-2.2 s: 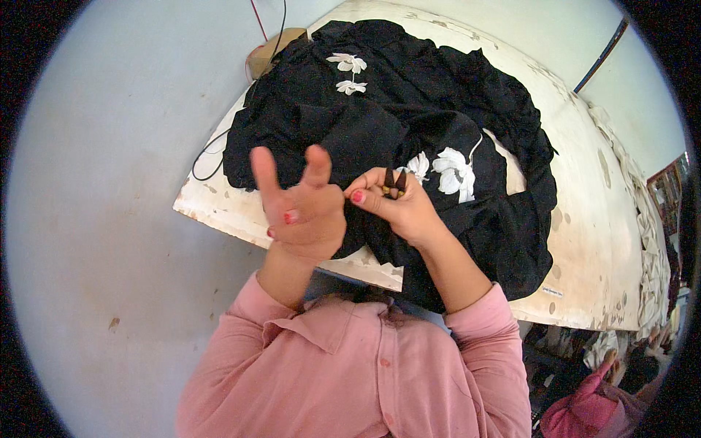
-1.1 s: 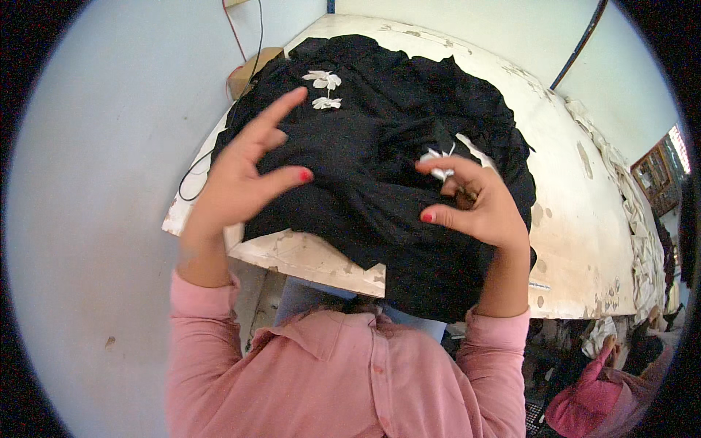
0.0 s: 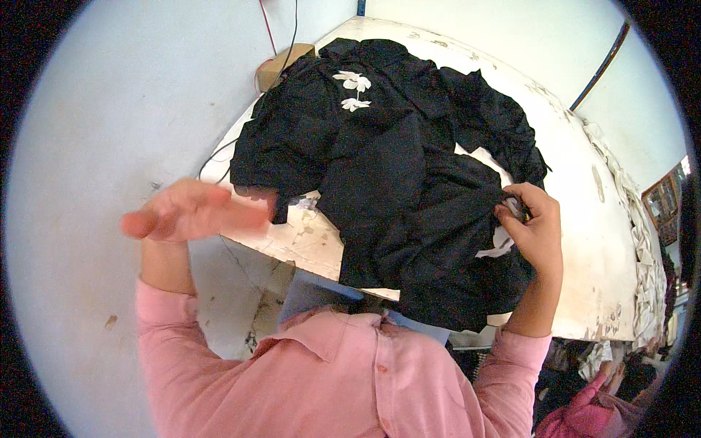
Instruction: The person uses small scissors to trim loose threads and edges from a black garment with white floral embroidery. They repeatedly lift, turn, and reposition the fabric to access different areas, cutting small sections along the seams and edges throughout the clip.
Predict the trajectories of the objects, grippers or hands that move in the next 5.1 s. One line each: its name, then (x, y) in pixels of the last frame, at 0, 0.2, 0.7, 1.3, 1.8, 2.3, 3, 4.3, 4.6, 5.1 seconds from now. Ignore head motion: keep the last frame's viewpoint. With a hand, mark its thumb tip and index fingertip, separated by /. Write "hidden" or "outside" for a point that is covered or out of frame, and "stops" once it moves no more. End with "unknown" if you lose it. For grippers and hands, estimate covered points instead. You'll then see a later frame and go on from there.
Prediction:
black garment with white flowers: (422, 219) (426, 221) (421, 231) (433, 212) (407, 202) (402, 214) (412, 174) (423, 244) (419, 244) (418, 241)
small thread snips with yellow handle: (517, 208) (500, 209) (540, 218) (577, 228) (525, 232) (401, 163) (557, 193) hidden (497, 229) (505, 229)
left hand: (214, 220)/(262, 174) (363, 189)/(363, 154) (401, 288)/(422, 281) (353, 173)/(367, 151) (303, 148)/(320, 125) (312, 162)/(325, 156) (273, 37)/(242, 38) (468, 209)/(467, 202) (464, 204)/(462, 201) (478, 176)/(474, 171)
right hand: (501, 210)/(507, 194) (494, 213)/(502, 192) (444, 176)/(460, 160) (554, 221)/(563, 203) (504, 228)/(506, 224) (384, 176)/(378, 154) (528, 205)/(534, 189) (563, 249)/(568, 247) (478, 223)/(485, 210) (474, 225)/(481, 223)

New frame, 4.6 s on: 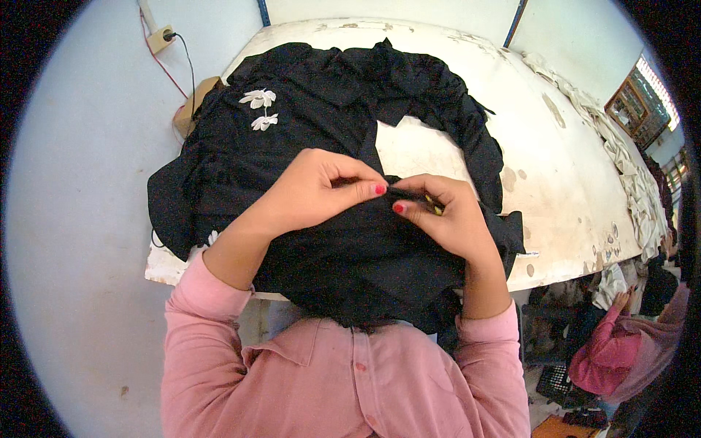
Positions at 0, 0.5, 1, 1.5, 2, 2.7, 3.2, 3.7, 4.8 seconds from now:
black garment with white flowers: (345, 246) (340, 246) (338, 243) (338, 245) (333, 242) (313, 248) (322, 247) (319, 243) (313, 244)
small thread snips with yellow handle: (429, 204) (438, 201) (432, 171) (390, 180) (390, 173) (341, 172) (370, 225) (416, 184) (387, 170)
left hand: (378, 191)/(377, 187) (379, 158)/(377, 153) (383, 144)/(377, 144) (376, 153)/(372, 152) (335, 117)/(353, 126) (334, 122)/(351, 129) (300, 207)/(300, 199) (312, 205)/(315, 195) (315, 207)/(316, 201)
right hand: (405, 204)/(410, 187) (400, 208)/(410, 202) (423, 189)/(427, 153) (401, 190)/(395, 176) (399, 185)/(393, 166) (361, 178)/(353, 164) (353, 248)/(348, 219) (387, 192)/(387, 191) (364, 179)/(363, 185)

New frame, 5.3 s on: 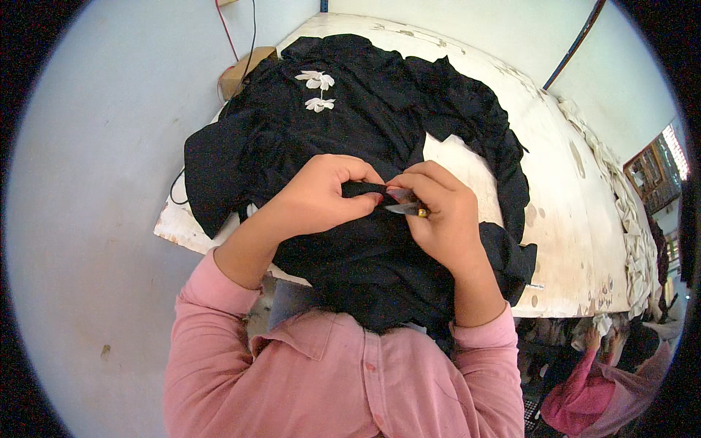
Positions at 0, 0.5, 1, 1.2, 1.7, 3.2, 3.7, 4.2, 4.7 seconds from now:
black garment with white flowers: (361, 241) (361, 244) (364, 241) (367, 238) (370, 241) (356, 243) (351, 238) stops
small thread snips with yellow handle: (409, 207) (434, 182) (436, 185) (434, 195) (411, 201) (407, 177) (380, 188) (409, 189) (391, 164)
left hand: (372, 201)/(377, 192) (371, 210)/(379, 194) (397, 179)/(393, 182) (387, 152)/(386, 167) (396, 163)/(395, 172) (362, 127)/(366, 145) (373, 132)/(375, 148) (369, 126)/(372, 143) (352, 110)/(361, 128)
right hand: (405, 200)/(398, 184) (405, 190)/(402, 191) (411, 185)/(411, 178) (416, 202)/(415, 172) (422, 213)/(410, 185) (412, 191)/(405, 166) (393, 200)/(377, 174) (388, 203)/(382, 180) (392, 178)/(386, 152)

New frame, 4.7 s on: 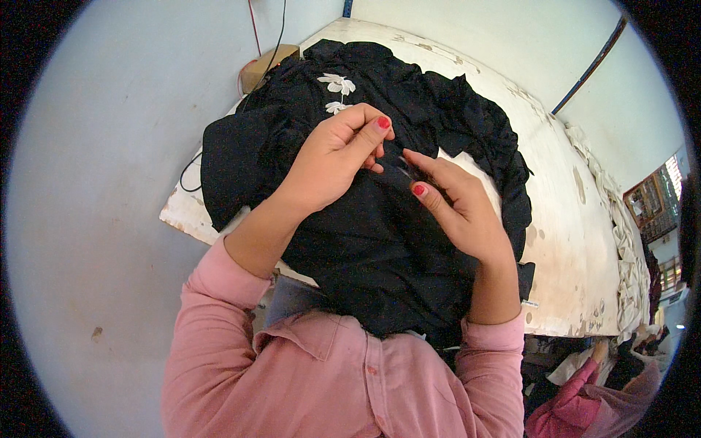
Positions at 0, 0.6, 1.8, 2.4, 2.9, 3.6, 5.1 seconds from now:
black garment with white flowers: (367, 241) (364, 241) (377, 241) (381, 252) (384, 240) (394, 246) (382, 248)
small thread snips with yellow handle: (414, 174) (386, 176) (494, 242) (424, 231) (501, 224) (482, 229) (460, 230)
left hand: (385, 119)/(390, 137) (392, 122)/(394, 137) (361, 217)/(360, 206) (386, 221)/(386, 216) (379, 214)/(380, 204) (414, 212)/(414, 207) (401, 222)/(401, 215)
right hand: (413, 188)/(410, 163) (399, 185)/(392, 168) (468, 237)/(467, 237) (406, 229)/(413, 209) (505, 219)/(490, 221) (452, 230)/(453, 225) (430, 232)/(436, 218)

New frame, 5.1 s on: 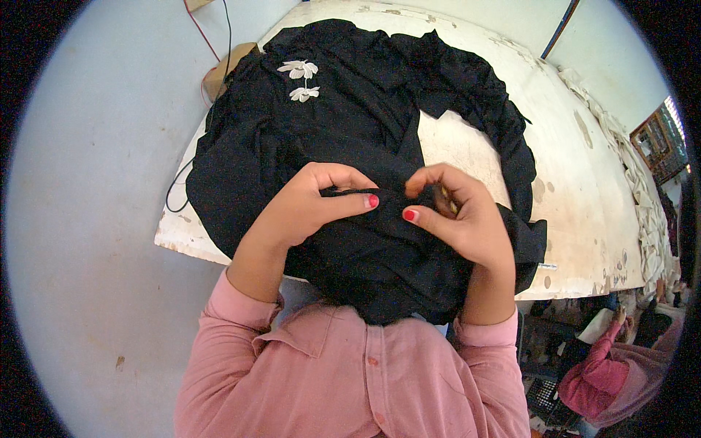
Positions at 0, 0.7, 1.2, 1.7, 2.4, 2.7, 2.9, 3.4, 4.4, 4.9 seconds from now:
black garment with white flowers: (359, 235) (352, 235) (353, 233) (353, 231) (365, 224) (376, 225) (377, 266) (383, 232) (369, 218) (362, 223)
small thread snips with yellow handle: (445, 200) (416, 196) (402, 192) (412, 192) (514, 210) (514, 213) (501, 215) (511, 221) (566, 247) (526, 238)
left hand: (374, 203)/(376, 195) (366, 180)/(377, 187) (369, 182)/(388, 188) (366, 177)/(383, 181) (321, 156)/(328, 159) (348, 172)/(346, 131) (436, 228)/(445, 194) (420, 162)/(424, 146) (243, 167)/(242, 167) (290, 212)/(282, 152)
right hand: (410, 209)/(415, 191) (423, 211)/(415, 176) (412, 210)/(408, 171) (409, 207)/(413, 171) (480, 218)/(483, 208) (475, 219)/(476, 208) (461, 223)/(463, 212) (469, 226)/(472, 217) (541, 238)/(550, 243) (496, 241)/(509, 222)

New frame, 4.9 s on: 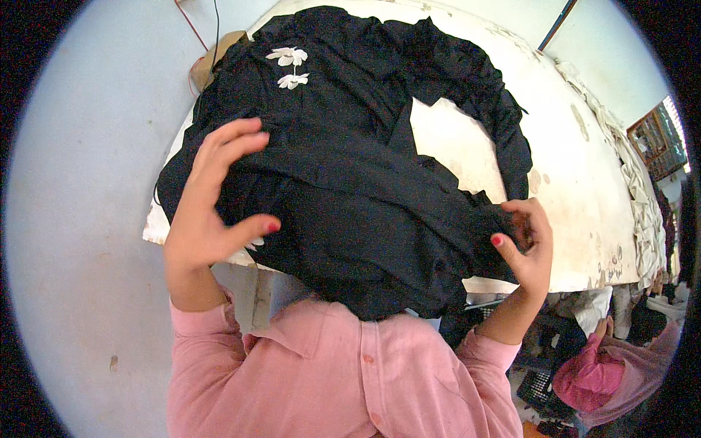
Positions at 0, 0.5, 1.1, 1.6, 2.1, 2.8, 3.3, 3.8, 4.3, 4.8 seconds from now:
black garment with white flowers: (350, 214) (329, 193) (335, 196) (338, 193) (340, 196) (338, 197) (337, 195) (339, 194) (368, 207) (367, 240)
small thread snips with yellow handle: (521, 230) (427, 231) (437, 234) (470, 244) (426, 229) (419, 231) (415, 229) (438, 238) (472, 214) (450, 213)
left hand: (275, 204)/(265, 140) (370, 193)/(387, 201) (376, 203)/(385, 213) (375, 198)/(382, 203) (384, 206)/(387, 217) (384, 211)/(393, 215) (382, 210)/(390, 221) (379, 196)/(392, 211) (401, 215)/(412, 172) (402, 216)/(406, 204)
right hand: (491, 233)/(504, 213) (413, 217)/(415, 203) (400, 220)/(406, 213) (439, 254)/(436, 223) (429, 242)/(431, 211) (428, 243)/(425, 214) (423, 240)/(421, 211) (421, 230)/(424, 210) (440, 212)/(435, 208) (437, 211)/(436, 184)

